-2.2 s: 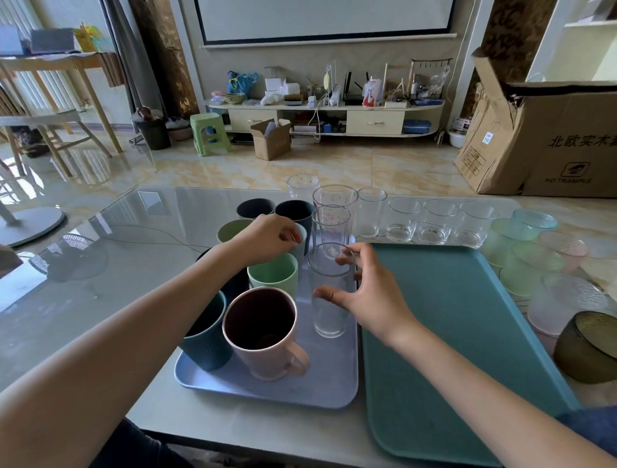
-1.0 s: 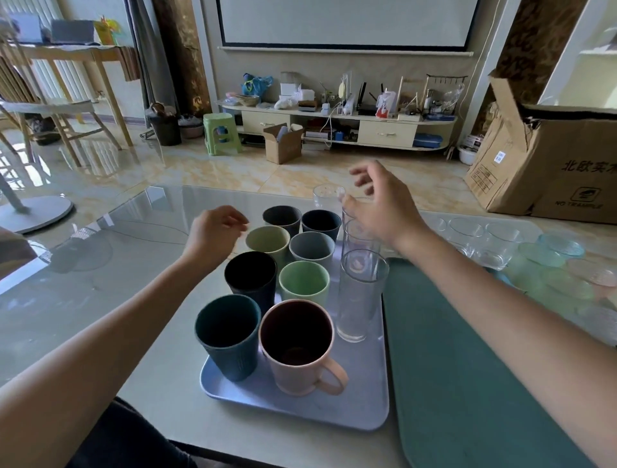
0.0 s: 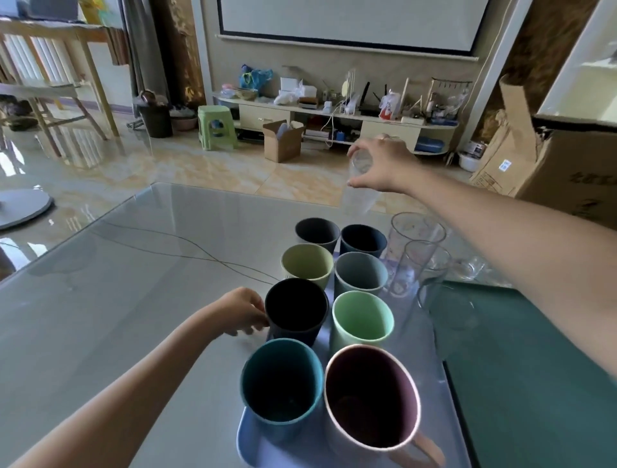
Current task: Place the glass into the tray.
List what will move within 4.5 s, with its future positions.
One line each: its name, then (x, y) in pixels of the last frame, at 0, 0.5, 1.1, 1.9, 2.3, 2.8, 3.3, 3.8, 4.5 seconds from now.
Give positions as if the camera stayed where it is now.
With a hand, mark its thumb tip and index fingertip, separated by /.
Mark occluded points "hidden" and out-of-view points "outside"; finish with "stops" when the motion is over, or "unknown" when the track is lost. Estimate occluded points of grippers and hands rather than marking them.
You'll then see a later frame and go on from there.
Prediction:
tall frosted glass: (362, 183) (550, 207) (475, 416) (457, 414) (452, 413) (453, 415) (443, 414) stops
pink mug: (372, 405) (372, 405) (372, 405) (372, 405) (361, 413) (361, 414) (360, 409) stops
lavender tray: (333, 352) (333, 352) (333, 352) (333, 352) (333, 352) (333, 352) (333, 352) (355, 341) (360, 345)
left hand: (264, 321)/(267, 323) (306, 207)/(308, 208) (436, 327)/(446, 312) (392, 363)/(405, 352) (392, 366)/(406, 366) (398, 367)/(414, 371) (370, 317)/(393, 319) (248, 318)/(254, 308) (274, 324)/(295, 325)
right hand: (345, 184)/(349, 155) (545, 179)/(547, 112) (463, 442)/(442, 346) outside/(482, 345) (472, 464)/(465, 361) (475, 467)/(466, 363) (511, 445)/(509, 419) outside outside

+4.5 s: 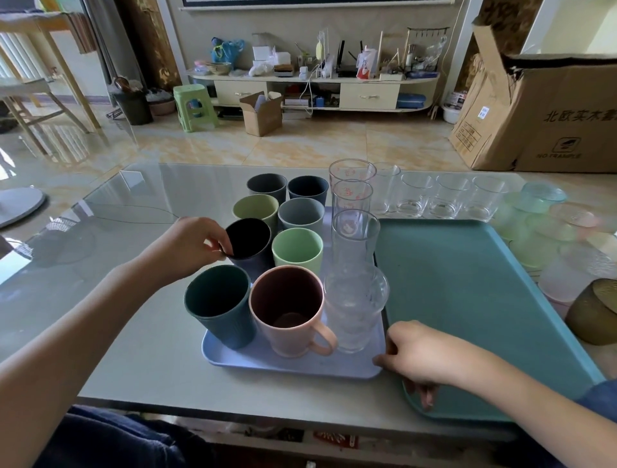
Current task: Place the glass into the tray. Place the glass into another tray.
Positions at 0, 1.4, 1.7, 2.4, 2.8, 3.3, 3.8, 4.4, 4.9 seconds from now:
black cup: (249, 245) (202, 217) stops
lavender tray: (316, 280) (316, 278) (315, 276) (267, 246) stops
teal tray: (468, 302) (468, 302) (468, 302) (468, 302) (468, 302) (468, 302) (456, 304) (424, 294) (427, 296)
right hand: (374, 355)/(401, 369) (377, 340)/(392, 365) (383, 353)/(377, 363) (330, 302)/(318, 307) (355, 287)/(358, 297) (489, 323)/(477, 303) (444, 345)/(434, 308) (408, 330)/(395, 300) (391, 198)/(398, 169)

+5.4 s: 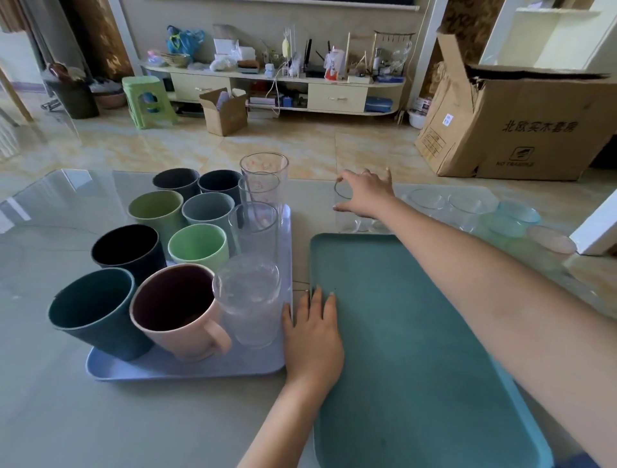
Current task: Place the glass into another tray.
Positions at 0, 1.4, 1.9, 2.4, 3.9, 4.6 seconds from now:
small slim clear glass: (349, 205) (345, 239) stops
short clear glass: hidden (393, 211) (403, 268) (345, 290) (352, 271) (352, 271)
short clear glass: (424, 205) (424, 205) (424, 205) (424, 205) (418, 201) (343, 326)
left hand: (324, 338)/(330, 327) (329, 331)/(333, 319) (320, 321)/(323, 288) (313, 345)/(313, 301) (313, 341)/(315, 309) (310, 354)/(311, 308)
right hand: (331, 205)/(340, 180) (406, 215)/(395, 216) (403, 266)/(403, 268) (364, 283)/(349, 290) (435, 210)/(425, 211) (346, 335)/(348, 330)

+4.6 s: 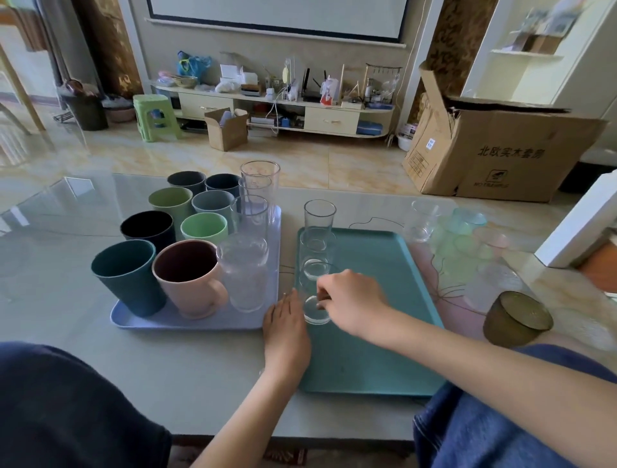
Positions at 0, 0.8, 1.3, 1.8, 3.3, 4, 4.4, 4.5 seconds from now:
teal tray: (368, 299) (370, 290) (368, 276) (368, 276) (368, 276) (363, 279) (362, 280) (367, 283)
short clear glass: (317, 293) (322, 268) stops
short clear glass: (420, 220) (415, 215) (413, 213) (405, 215) (331, 310) (323, 310) stops
left hand: (290, 316)/(293, 282) (288, 310)/(296, 272) (294, 297)/(300, 266) (296, 293)/(297, 263) (299, 328)/(303, 296) (289, 330)/(293, 302) (291, 291)/(292, 279) (311, 266)/(310, 255)
right hand: (317, 296)/(320, 294) (409, 219)/(409, 209) (414, 216)/(421, 209) (403, 214)/(408, 218) (351, 308)/(348, 305) (402, 330)/(403, 302) (410, 323)/(395, 308) (419, 304)/(403, 296)

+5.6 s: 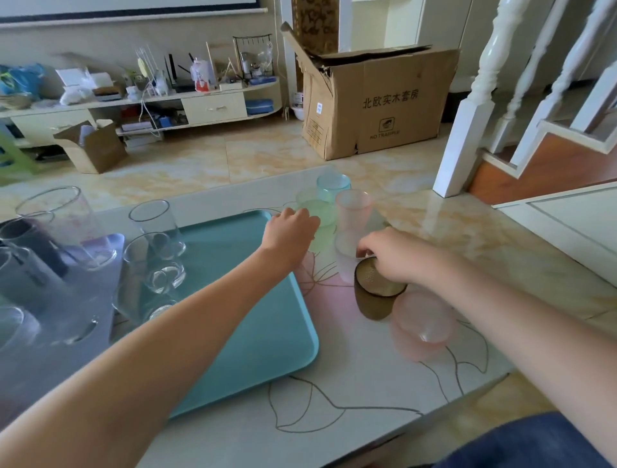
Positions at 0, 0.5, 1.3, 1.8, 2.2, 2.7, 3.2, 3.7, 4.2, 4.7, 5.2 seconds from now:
light green frosted cup: (308, 206) (217, 206) (210, 225) (204, 217) stops
dark olive cup: (379, 289) (378, 293) (368, 287) (363, 268) (269, 254) (211, 254) (211, 249) (206, 243) stops
white frosted cup: (350, 256) (350, 256) (350, 256) (350, 256) (350, 256) (348, 260) (346, 259) (327, 252) (231, 259) (211, 288) (214, 289)
left hand: (301, 225)/(308, 224) (200, 203)/(204, 207) (195, 224)/(202, 206) (330, 288)/(357, 255) (261, 275)/(257, 268) (210, 266)/(196, 269) (212, 265)/(196, 265) (171, 255)/(160, 260) (168, 251)/(164, 257) (160, 251)/(176, 250) (235, 238)/(258, 234)
right hand: (382, 252)/(356, 251) (378, 260)/(358, 262) (376, 258)/(342, 257) (372, 245)/(342, 231) (339, 227)/(336, 228) (348, 264)/(341, 258) (348, 267)/(342, 261) (336, 247)/(326, 251) (241, 262)/(228, 262) (223, 292)/(214, 287) (307, 256)/(291, 260)

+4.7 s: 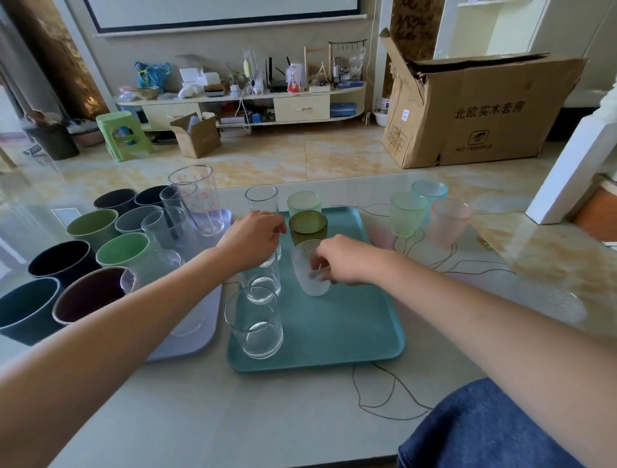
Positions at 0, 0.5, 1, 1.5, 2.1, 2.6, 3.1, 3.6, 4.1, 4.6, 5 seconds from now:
pink frosted cup: (528, 351) (528, 351) (528, 351) (504, 343) (330, 311) (321, 312) (319, 312) (313, 312) stops
white frosted cup: (547, 303) (547, 303) (547, 303) (542, 314) (446, 285) (369, 304) (367, 312) stops
light green frosted cup: (408, 214) (408, 214) (408, 214) (408, 214) (408, 214) (408, 214) (408, 214) (408, 214) (413, 213) (395, 221) (361, 257)
pink frosted cup: (448, 222) (448, 222) (448, 222) (448, 222) (448, 222) (448, 222) (448, 222) (448, 222) (452, 220) (448, 220) (425, 227)
left hand: (273, 228)/(283, 230) (342, 227)/(361, 227) (510, 325)/(557, 332) (487, 346)/(484, 336) (332, 310)/(324, 305) (316, 324)/(311, 316) (314, 325)/(311, 315) (337, 284)/(322, 281) (404, 216)/(408, 197) (390, 224)/(384, 217) (352, 266)/(349, 257)
right hand: (321, 274)/(311, 268) (412, 254)/(394, 255) (543, 295)/(535, 298) (506, 301)/(528, 314) (454, 274)/(470, 281) (378, 301)/(397, 305) (375, 331)/(382, 327) (388, 250)/(397, 264) (442, 243)/(443, 216) (458, 234)/(448, 233) (429, 229)/(426, 231)

